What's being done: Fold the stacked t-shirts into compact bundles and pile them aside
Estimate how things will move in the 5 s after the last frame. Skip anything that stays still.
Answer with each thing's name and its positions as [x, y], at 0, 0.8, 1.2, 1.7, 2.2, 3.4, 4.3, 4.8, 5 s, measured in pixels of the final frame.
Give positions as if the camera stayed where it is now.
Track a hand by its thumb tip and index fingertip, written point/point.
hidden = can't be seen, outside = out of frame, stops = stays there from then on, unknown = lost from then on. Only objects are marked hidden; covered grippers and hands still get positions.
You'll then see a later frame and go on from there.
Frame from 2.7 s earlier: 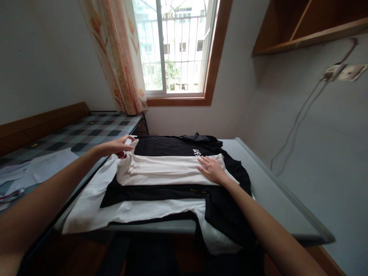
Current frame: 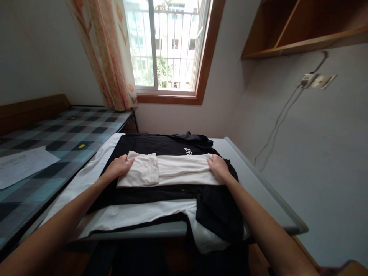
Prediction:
white t-shirt: [171, 170] [176, 158] [179, 158] [179, 158] [177, 158] [164, 158] stops
left hand: [134, 159]/[129, 162] [141, 150]/[139, 151] [156, 166]/[157, 163] [138, 171]/[147, 168] [137, 170]/[139, 172] [161, 164]/[163, 162] [163, 170]/[165, 171] [163, 161]/[164, 156] [164, 166]/[164, 155]
right hand: [208, 159]/[209, 158] [210, 145]/[212, 143] [210, 145]/[214, 152] [212, 147]/[212, 147] [213, 155]/[213, 155] [174, 146]/[173, 146] [174, 156]/[173, 151] [189, 145]/[187, 142] [176, 157]/[175, 151]

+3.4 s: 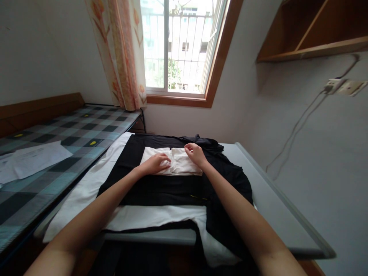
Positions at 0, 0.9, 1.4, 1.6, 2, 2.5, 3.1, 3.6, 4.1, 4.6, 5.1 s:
white t-shirt: [174, 161] [173, 160] [174, 161] [174, 161] [173, 162] [173, 162] [190, 160] [175, 161] stops
left hand: [170, 167]/[172, 164] [172, 173]/[174, 175] [172, 164]/[173, 158] [172, 168]/[172, 158] [163, 156]/[162, 151] [164, 161]/[163, 153] [167, 167]/[169, 158] [164, 150]/[164, 149] [168, 162]/[166, 149] [165, 162]/[164, 152] [169, 163]/[169, 154]
right hand: [184, 149]/[183, 149] [183, 160]/[182, 154] [200, 149]/[197, 146] [185, 160]/[184, 154] [198, 155]/[199, 158] [194, 158]/[197, 156] [211, 154]/[213, 151] [176, 145]/[175, 142] [185, 167]/[179, 156] [186, 172]/[182, 162] [175, 168]/[177, 156]

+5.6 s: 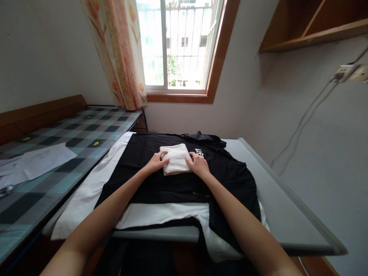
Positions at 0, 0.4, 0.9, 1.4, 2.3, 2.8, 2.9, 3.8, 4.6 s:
white t-shirt: [176, 159] [176, 159] [177, 141] [179, 156] [177, 158] [177, 155] stops
left hand: [169, 159]/[168, 153] [170, 157]/[169, 151] [180, 153]/[193, 148] [178, 162]/[179, 152] [172, 158]/[170, 150] [180, 173]/[187, 161] [180, 173]/[187, 161] [180, 172]/[184, 162] [179, 166]/[181, 158]
right hand: [187, 158]/[189, 154] [187, 155]/[189, 153] [199, 146]/[197, 147] [183, 157]/[182, 149] [186, 159]/[186, 154] [185, 160]/[185, 155] [185, 160]/[185, 154] [186, 160]/[185, 155] [187, 160]/[181, 154]

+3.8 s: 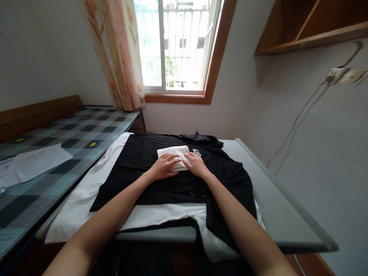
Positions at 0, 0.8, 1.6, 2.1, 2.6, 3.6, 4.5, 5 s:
left hand: [178, 173]/[182, 162] [177, 166]/[179, 158] [174, 161]/[177, 155] [174, 162]/[176, 158] [174, 162]/[176, 158] [175, 163]/[177, 160] stops
right hand: [183, 160]/[183, 156] [184, 160]/[179, 155] [183, 159]/[179, 151] [180, 162]/[176, 154] [179, 164]/[176, 153] [179, 166]/[175, 156] stops

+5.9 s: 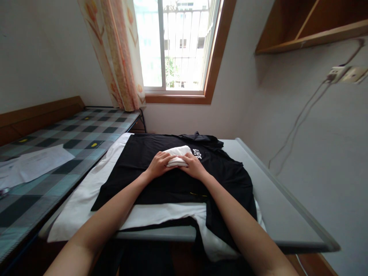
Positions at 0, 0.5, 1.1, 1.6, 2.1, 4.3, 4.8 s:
white t-shirt: [178, 155] [178, 155] [178, 155] [178, 155] [178, 155] [246, 128] [241, 145]
left hand: [177, 166]/[177, 158] [176, 165]/[178, 160] [176, 165]/[178, 159] [176, 164]/[178, 159] [173, 161]/[175, 158] [162, 148]/[166, 159] [165, 150]/[168, 162]
right hand: [179, 166]/[176, 157] [178, 167]/[176, 158] [178, 167]/[175, 158] [178, 167]/[176, 158] [181, 167]/[176, 158] [245, 135]/[247, 134] [233, 152]/[236, 147]

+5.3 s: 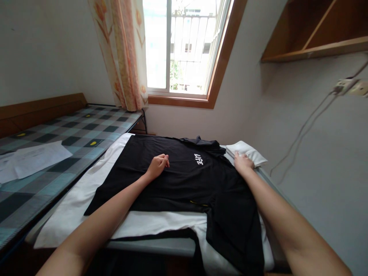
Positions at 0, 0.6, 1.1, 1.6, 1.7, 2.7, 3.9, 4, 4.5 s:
left hand: [168, 155]/[169, 168] [170, 157]/[170, 170] [171, 161]/[171, 163] [170, 164]/[165, 155] [170, 164]/[165, 154] [170, 164]/[168, 155] stops
right hand: [233, 157]/[235, 152] [237, 156]/[235, 152] [227, 152]/[227, 148] [193, 162]/[195, 155] [193, 161]/[195, 154] [197, 162]/[199, 155] [199, 160]/[200, 156] [205, 157]/[204, 156] [217, 154]/[211, 160]

